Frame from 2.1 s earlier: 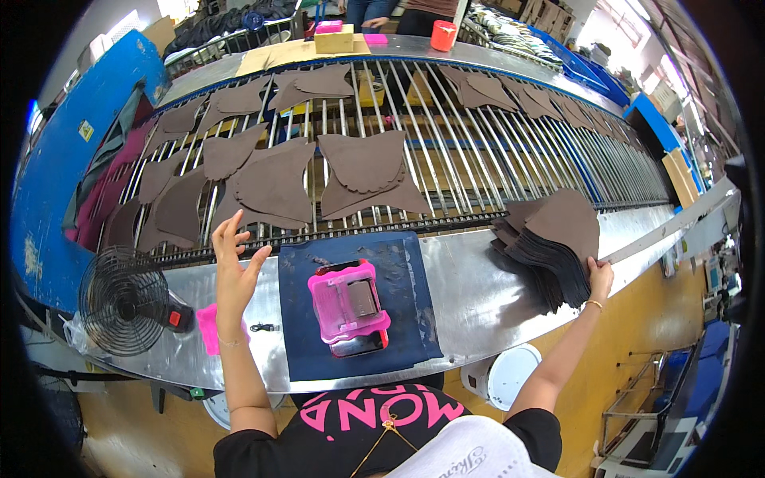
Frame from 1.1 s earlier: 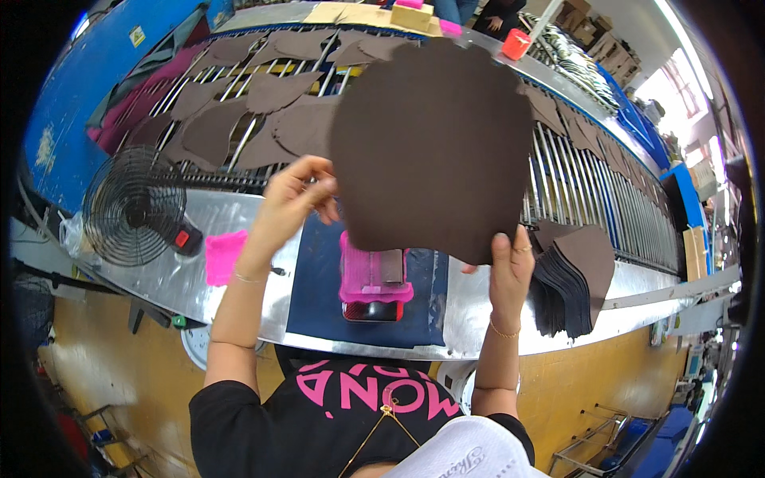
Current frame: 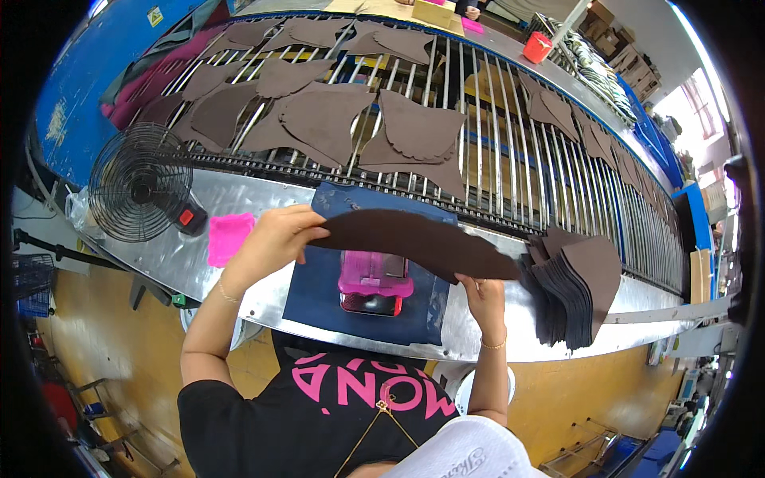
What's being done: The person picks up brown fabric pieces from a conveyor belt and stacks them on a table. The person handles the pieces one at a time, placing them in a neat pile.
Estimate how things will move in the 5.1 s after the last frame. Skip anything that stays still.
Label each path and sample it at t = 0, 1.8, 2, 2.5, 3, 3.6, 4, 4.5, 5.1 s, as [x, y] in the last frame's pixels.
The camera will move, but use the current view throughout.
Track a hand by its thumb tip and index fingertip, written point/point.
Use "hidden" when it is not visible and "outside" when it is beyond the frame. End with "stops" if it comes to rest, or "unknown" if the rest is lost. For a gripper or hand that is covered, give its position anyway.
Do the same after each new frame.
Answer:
brown scalloped fabric piece: [412, 243] [376, 86] [362, 84] stops
brown scalloped fabric piece: [594, 265] [594, 265] [594, 265] [590, 261] [606, 255] [376, 143] [375, 211] [532, 297] [477, 131]
left hand: [324, 236]/[325, 231] [243, 208]/[227, 176] [271, 198]/[260, 161] [314, 212]/[310, 172] [345, 216]/[348, 169] [239, 167]/[244, 157] [270, 216]/[270, 216] [427, 268]/[433, 252] [435, 133]/[432, 113]
right hand: [459, 278]/[459, 273] [394, 99]/[395, 111] [469, 141]/[474, 148] [596, 301]/[600, 314] [623, 286]/[627, 289] [411, 238]/[416, 223] [440, 255]/[440, 252] [556, 308]/[556, 303] [601, 305]/[607, 310]

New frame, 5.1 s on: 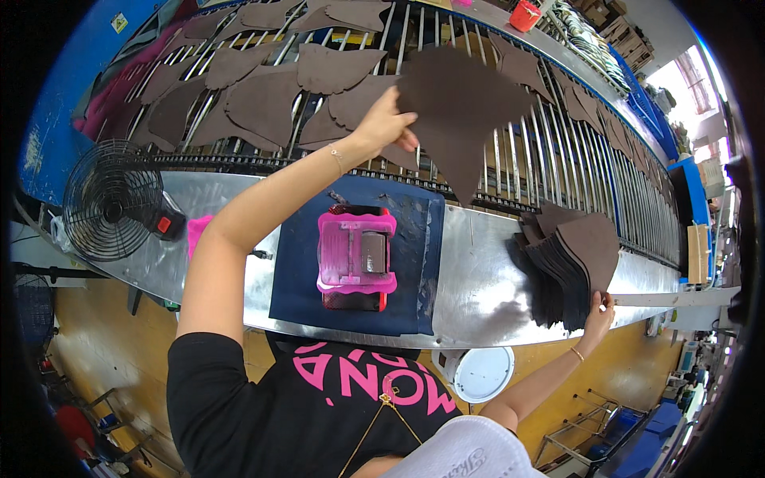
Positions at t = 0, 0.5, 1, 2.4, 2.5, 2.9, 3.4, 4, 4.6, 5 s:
brown scalloped fabric piece: [460, 110] [374, 113] [359, 110] stops
brown scalloped fabric piece: [591, 245] [589, 242] [619, 209] [525, 234] [527, 198] [481, 135] [465, 147] stops
brown scalloped fabric piece: hidden hidden hidden hidden hidden [594, 247] [594, 247] [587, 242] [602, 160] [355, 122]
left hand: [414, 115]/[410, 93] [354, 123]/[344, 115] [359, 109]/[355, 94] [405, 246]/[404, 237] [410, 228]/[411, 215] [284, 182]/[289, 167] [266, 192]/[266, 169] [295, 195]/[298, 170] [369, 182]/[375, 137] [222, 160]/[234, 152]
right hand: [599, 289]/[605, 292] [595, 292]/[600, 306] [632, 280]/[637, 272] [565, 277]/[569, 266] [578, 256]/[581, 243] [529, 170]/[533, 163] [570, 195]/[576, 192] [589, 292]/[594, 309] [635, 253]/[637, 237] [439, 237]/[452, 222]

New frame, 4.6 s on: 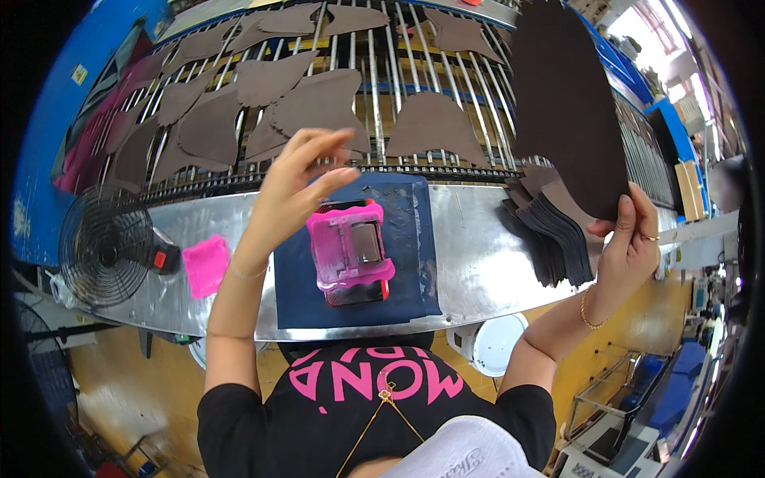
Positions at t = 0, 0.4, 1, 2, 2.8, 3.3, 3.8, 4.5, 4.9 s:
brown scalloped fabric piece: [569, 108] [320, 119] [342, 185] [461, 117] [373, 115] stops
brown scalloped fabric piece: hidden [580, 202] [580, 202] [580, 202] [580, 202] [580, 202] [579, 132] [298, 164] [435, 236]
left hand: [349, 174]/[347, 131] [205, 180]/[215, 170] [243, 233]/[240, 234] [300, 142]/[295, 127] [239, 191]/[234, 175] [276, 188]/[270, 167] [308, 182]/[301, 151] [199, 239]/[201, 238] [326, 239]/[324, 229]
right hand: [624, 195]/[623, 179] [427, 215]/[436, 198] [422, 238]/[424, 231] [515, 154]/[524, 143] [555, 162]/[559, 164] [594, 236]/[610, 249] [611, 202]/[606, 198] [383, 228]/[382, 223] [477, 251]/[474, 242]

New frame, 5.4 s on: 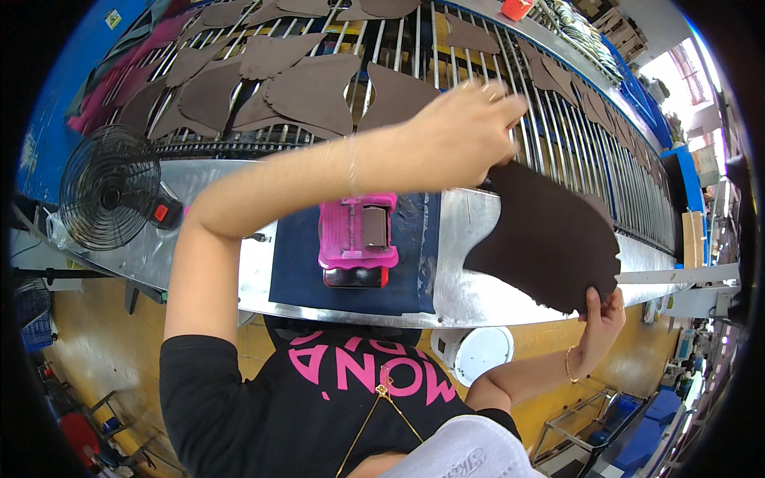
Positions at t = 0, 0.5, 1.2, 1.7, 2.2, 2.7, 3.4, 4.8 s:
brown scalloped fabric piece: [550, 239] [442, 88] [395, 92] stops
brown scalloped fabric piece: [586, 223] [586, 223] [586, 223] [584, 224] [589, 220] [407, 90] [409, 202] [390, 98]
left hand: [488, 151]/[488, 156] [386, 42]/outside [244, 156]/[235, 120] [269, 151]/[261, 115] [283, 163]/[276, 122] [275, 147]/[277, 126] [292, 207]/[293, 202] [370, 100]/[366, 96]
right hand: [591, 284]/[592, 281] [445, 132]/[461, 119] [540, 186]/[542, 191] [589, 268]/[595, 278] [612, 257]/[616, 255] [472, 183]/[472, 176] [449, 242]/[450, 234] [590, 271]/[601, 284]

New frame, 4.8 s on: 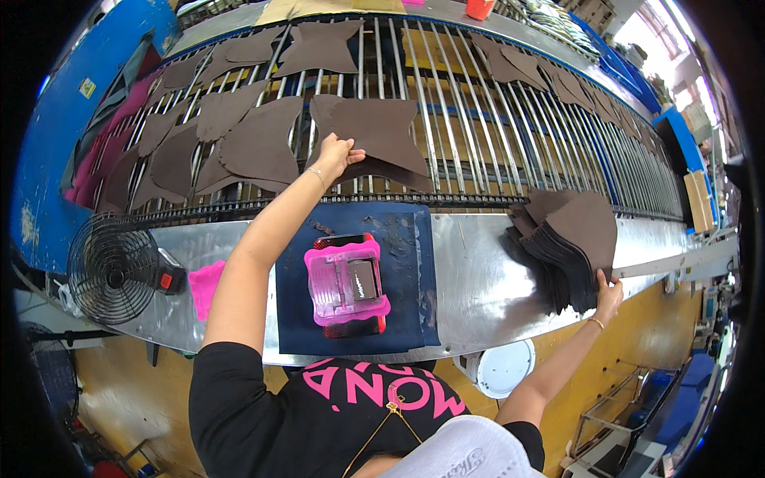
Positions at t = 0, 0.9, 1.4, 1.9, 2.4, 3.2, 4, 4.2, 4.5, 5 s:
brown scalloped fabric piece: [373, 131] [348, 138] [316, 148] stops
brown scalloped fabric piece: [586, 227] [311, 170] [281, 251] [504, 296] [511, 235] [289, 104] [264, 111] stops
left hand: [353, 137]/[349, 133] [228, 198]/[240, 195] [227, 278]/[228, 280] [388, 287]/[388, 273] [472, 191]/[469, 178] [281, 130]/[276, 129] [267, 121]/[263, 125] [248, 151]/[251, 149] [234, 200]/[237, 196] [248, 213]/[251, 204]
right hand: [600, 273]/[613, 283] [434, 239]/[446, 228] [406, 261]/[405, 259] [553, 294]/[556, 287] [626, 235]/[626, 221] [577, 235]/[578, 232] [597, 245]/[599, 243] [606, 262]/[614, 269] [601, 264]/[614, 274] [607, 275]/[621, 276]

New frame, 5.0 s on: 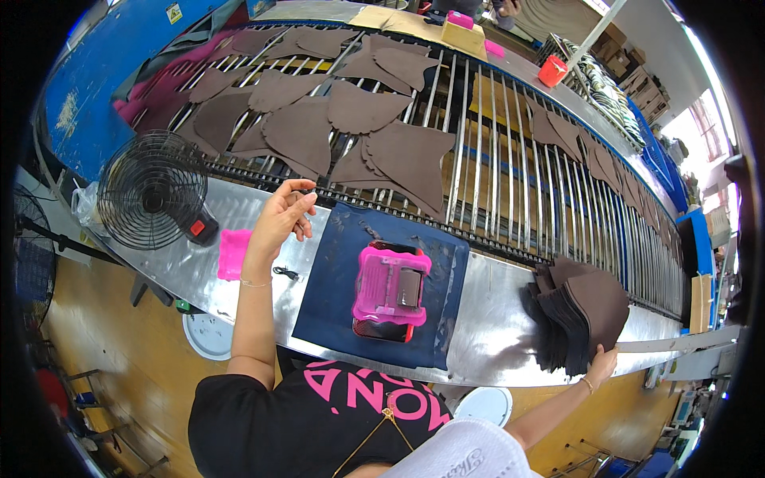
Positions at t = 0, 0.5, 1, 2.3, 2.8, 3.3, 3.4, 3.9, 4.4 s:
brown scalloped fabric piece: [599, 304] [594, 300] [605, 312] [435, 265] [549, 263] [501, 194] [492, 197] stops
left hand: [315, 193]/[316, 186] [318, 202]/[317, 194] [327, 203]/[327, 194] [331, 249]/[334, 241] [446, 274]/[446, 257] [301, 216]/[300, 193] [280, 216]/[278, 193] [323, 214]/[311, 220] [304, 222]/[301, 224]
right hand: [601, 347]/[613, 351] [595, 345]/[599, 353] [610, 346]/[617, 348] [465, 306]/[466, 302] [574, 314]/[574, 305] [530, 219]/[534, 215] [537, 216]/[548, 213] [598, 344]/[598, 358] [596, 343]/[594, 359]

